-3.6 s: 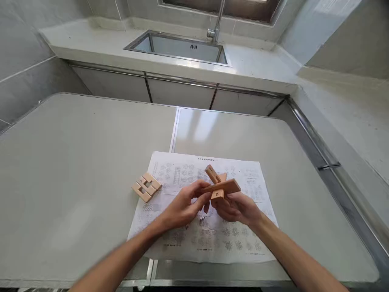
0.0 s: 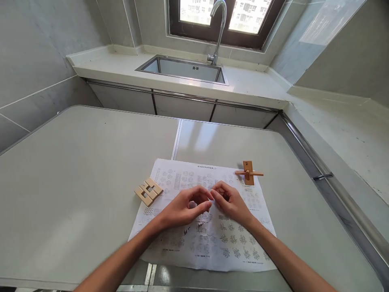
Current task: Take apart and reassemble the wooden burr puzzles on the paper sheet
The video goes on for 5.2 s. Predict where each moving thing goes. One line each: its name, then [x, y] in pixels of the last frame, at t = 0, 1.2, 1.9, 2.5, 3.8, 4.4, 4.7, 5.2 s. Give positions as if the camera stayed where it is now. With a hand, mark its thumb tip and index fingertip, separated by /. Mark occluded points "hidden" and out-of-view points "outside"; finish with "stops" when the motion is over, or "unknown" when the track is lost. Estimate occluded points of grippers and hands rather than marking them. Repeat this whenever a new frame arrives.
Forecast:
light wooden block burr puzzle: [149, 191] [184, 194] [202, 191] [201, 189] [204, 187] [205, 193] stops
left hand: [213, 203]/[213, 204] [189, 203]/[186, 182] [201, 210]/[203, 179] [202, 203]/[202, 176] [201, 197]/[200, 171] [204, 212]/[208, 182] [206, 213]/[207, 182] [206, 213]/[206, 184]
right hand: [210, 191]/[212, 197] [209, 193]/[211, 198] [211, 190]/[213, 195] [210, 203]/[204, 180] [209, 200]/[206, 193] [212, 211]/[205, 199] [208, 203]/[210, 197] [210, 200]/[213, 197]

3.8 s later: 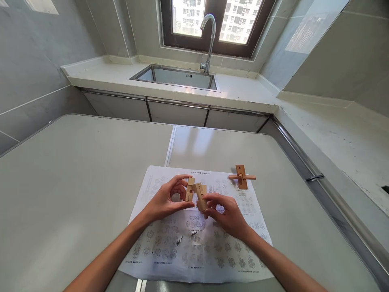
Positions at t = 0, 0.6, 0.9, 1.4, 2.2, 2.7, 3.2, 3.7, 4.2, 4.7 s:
left hand: [194, 205]/[193, 178] [197, 221]/[201, 189] [198, 221]/[200, 189] [198, 221]/[199, 191] [201, 224]/[198, 195] [200, 223]/[199, 193] [201, 219]/[198, 191] [198, 205]/[191, 182] [201, 208]/[194, 185] [207, 215]/[200, 190]
right hand: [202, 208]/[200, 200] [204, 220]/[198, 206] [201, 210]/[204, 204] [204, 207]/[207, 204] [206, 202]/[207, 199] [205, 204]/[206, 200] [205, 203]/[207, 193] [202, 207]/[204, 184] [205, 206]/[210, 192] [208, 204]/[208, 195]

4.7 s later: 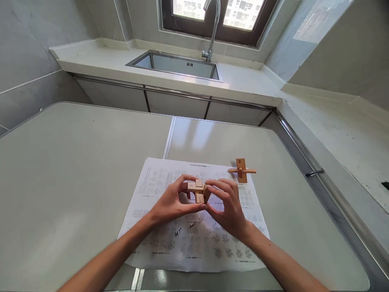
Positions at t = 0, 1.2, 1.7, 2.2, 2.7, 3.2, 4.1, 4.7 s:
light wooden block burr puzzle: [199, 191] [199, 192] [201, 193] [203, 195] [205, 189] [221, 170] [222, 166] [222, 166]
left hand: [206, 208]/[198, 183] [208, 210]/[198, 187] [209, 210]/[201, 187] [208, 212]/[203, 186] [204, 204]/[200, 174] [197, 190]/[194, 176] [166, 159]/[164, 157] [166, 159]/[165, 159]
right hand: [206, 197]/[207, 188] [205, 198]/[206, 189] [202, 202]/[207, 182] [209, 190]/[208, 193] [213, 186]/[208, 201] [223, 172]/[221, 179] [209, 190]/[205, 190] [209, 187]/[205, 191]

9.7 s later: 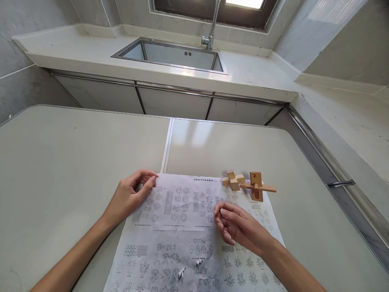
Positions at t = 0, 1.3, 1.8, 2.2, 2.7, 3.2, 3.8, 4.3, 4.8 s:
brown notched wooden slat marked 1: [258, 187] [258, 187] [258, 187] [258, 187] [258, 186] [244, 215] [218, 255] [214, 269] [203, 255]
brown slotted wooden slat marked 2: [257, 187] [257, 187] [257, 187] [257, 187] [255, 183] [243, 210] [221, 252] [214, 273] [219, 256]
brown notched wooden slat marked 3: [257, 190] [257, 190] [257, 190] [257, 190] [252, 204] [246, 221] [221, 245] [218, 269] [222, 247]
left hand: [158, 179]/[157, 181] [158, 179]/[157, 180] [158, 179]/[157, 180] [158, 179]/[157, 180] [157, 180]/[157, 181] [158, 184]/[158, 184] outside/[209, 224] outside/[215, 237] outside/[204, 221]
right hand: [220, 209]/[217, 218] [228, 209]/[234, 226] [254, 190]/[257, 218] [269, 184]/[260, 209] [259, 185]/[262, 207] [226, 224]/[231, 244] [209, 260]/[220, 264] [210, 275]/[221, 277] [204, 262]/[217, 273]

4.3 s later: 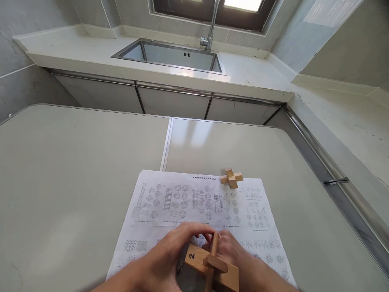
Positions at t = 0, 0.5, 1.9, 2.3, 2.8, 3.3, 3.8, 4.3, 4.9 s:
brown notched wooden slat marked 1: [211, 262] [201, 247] [160, 181] stops
brown slotted wooden slat marked 2: [212, 267] [217, 250] [222, 244] [221, 245] [212, 255] [199, 242] [201, 247] [206, 250] [213, 250]
brown notched wooden slat marked 3: [216, 264] [220, 242] [224, 233] [222, 234] [200, 244] [196, 232] [199, 237] [199, 234] [199, 230]
left hand: outside/[213, 231] outside/[202, 216] [165, 194]/[163, 169] [172, 206]/[174, 186] [199, 250]/[199, 251] [192, 227]/[190, 237] [193, 230]/[192, 238] [193, 227]/[189, 236] [193, 223]/[189, 232]
right hand: [208, 270]/[219, 271] [202, 257]/[215, 266] [208, 244]/[210, 260] [208, 244]/[215, 261] [205, 266]/[218, 270] [206, 272]/[195, 235] [208, 283]/[201, 243] [214, 266]/[208, 243] [214, 252]/[215, 241]

